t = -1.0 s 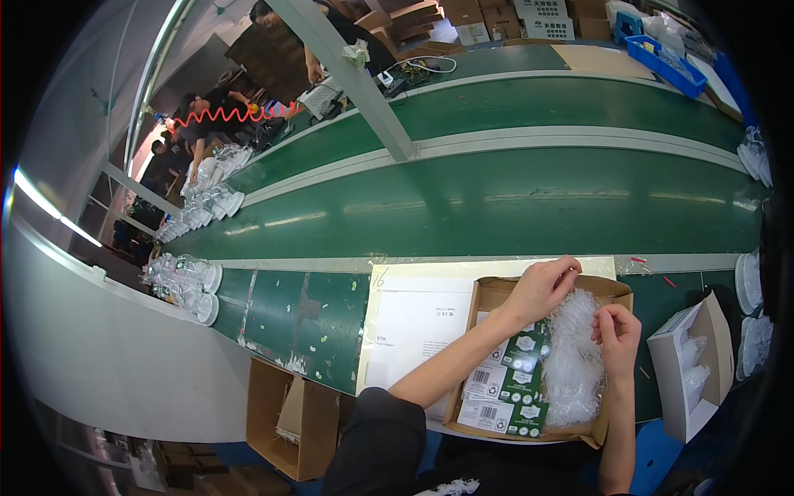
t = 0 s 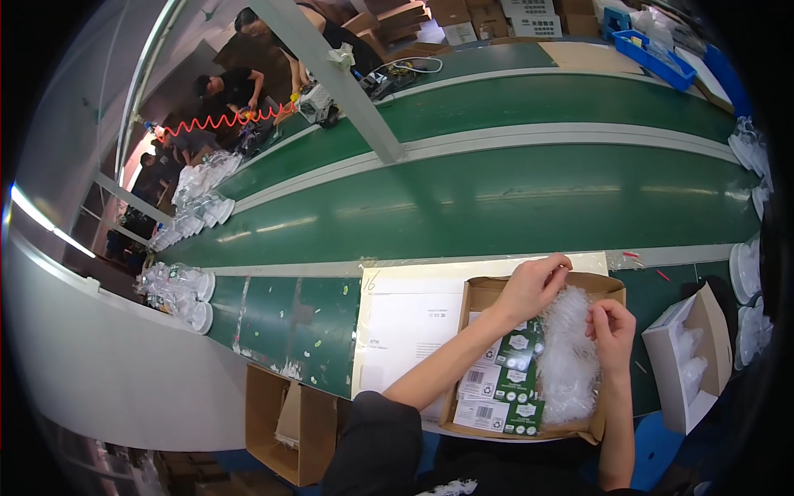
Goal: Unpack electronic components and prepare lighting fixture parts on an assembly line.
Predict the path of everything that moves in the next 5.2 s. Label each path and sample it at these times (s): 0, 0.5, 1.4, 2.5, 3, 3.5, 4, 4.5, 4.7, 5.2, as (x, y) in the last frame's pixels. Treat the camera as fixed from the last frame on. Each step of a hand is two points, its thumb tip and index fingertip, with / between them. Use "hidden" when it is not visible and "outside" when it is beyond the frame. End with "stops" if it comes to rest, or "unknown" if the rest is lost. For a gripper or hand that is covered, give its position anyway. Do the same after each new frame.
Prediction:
thin clear plastic tag fastener: (581, 288) (574, 285) (555, 273) (565, 271) (564, 272) (560, 271) (556, 277) (566, 273) (567, 292) (570, 289)
left hand: (564, 271)/(566, 268) (556, 269)/(560, 266) (537, 262)/(542, 262) (544, 258)/(544, 254) (542, 259)/(545, 257) (535, 252)/(538, 256) (534, 260)/(538, 262) (546, 253)/(549, 251) (518, 298)/(524, 278) (475, 351)/(485, 320)

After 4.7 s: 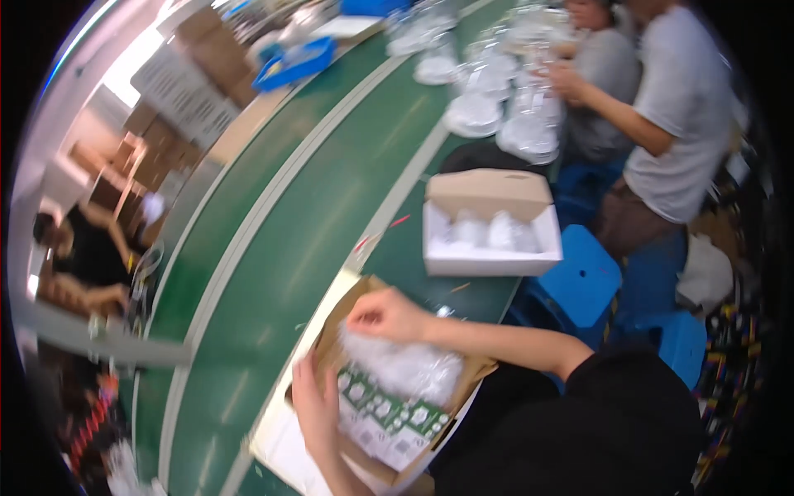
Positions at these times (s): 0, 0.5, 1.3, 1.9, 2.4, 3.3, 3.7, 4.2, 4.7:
green and white hang tag: (349, 394) (349, 394) (349, 394) (344, 396) (351, 364) (355, 380) (353, 378) (358, 378) (362, 385)
thin clear plastic tag fastener: (342, 327) (340, 325) (380, 230) hidden hidden (328, 329) (325, 326) (324, 327) (323, 333)
left hand: (325, 368)/(314, 352) (360, 417)/(338, 395) (345, 414)/(331, 393) (337, 412)/(324, 399) (345, 401)/(320, 380) (332, 338)/(329, 330) stops
right hand: (354, 328)/(354, 323) (349, 328)/(347, 324) (395, 235)/(384, 227) (360, 404)/(356, 401) (393, 372)/(390, 369) (334, 329)/(330, 325) (336, 326)/(332, 322) (333, 331)/(331, 326) (333, 335)/(332, 331)

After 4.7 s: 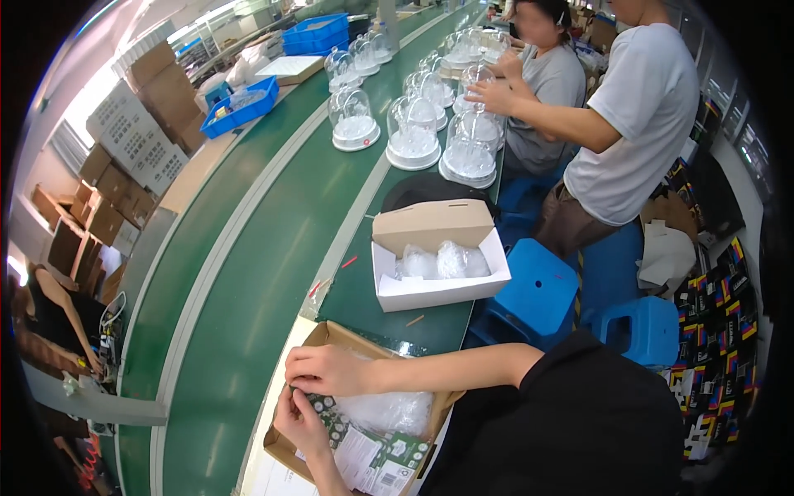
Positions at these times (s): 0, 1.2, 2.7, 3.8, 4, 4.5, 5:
green and white hang tag: (335, 428) (326, 424) (310, 394) stops
left hand: (296, 391)/(294, 382) (280, 392)/(289, 392) (280, 391)/(277, 383) (282, 391)/(266, 381) (281, 391)/(264, 382) (280, 390)/(266, 384) (284, 390)/(273, 384)

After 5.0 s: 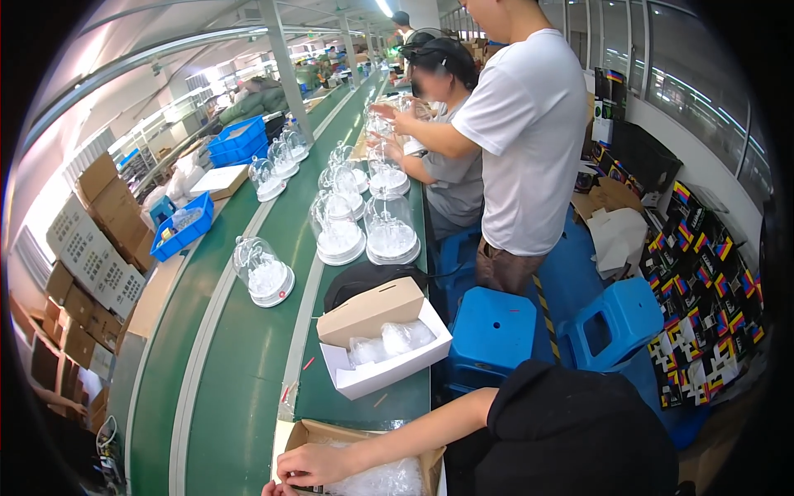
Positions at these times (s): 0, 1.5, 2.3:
left hand: (284, 485)/(272, 482) (291, 482)/(277, 480) (304, 480)/(279, 470)

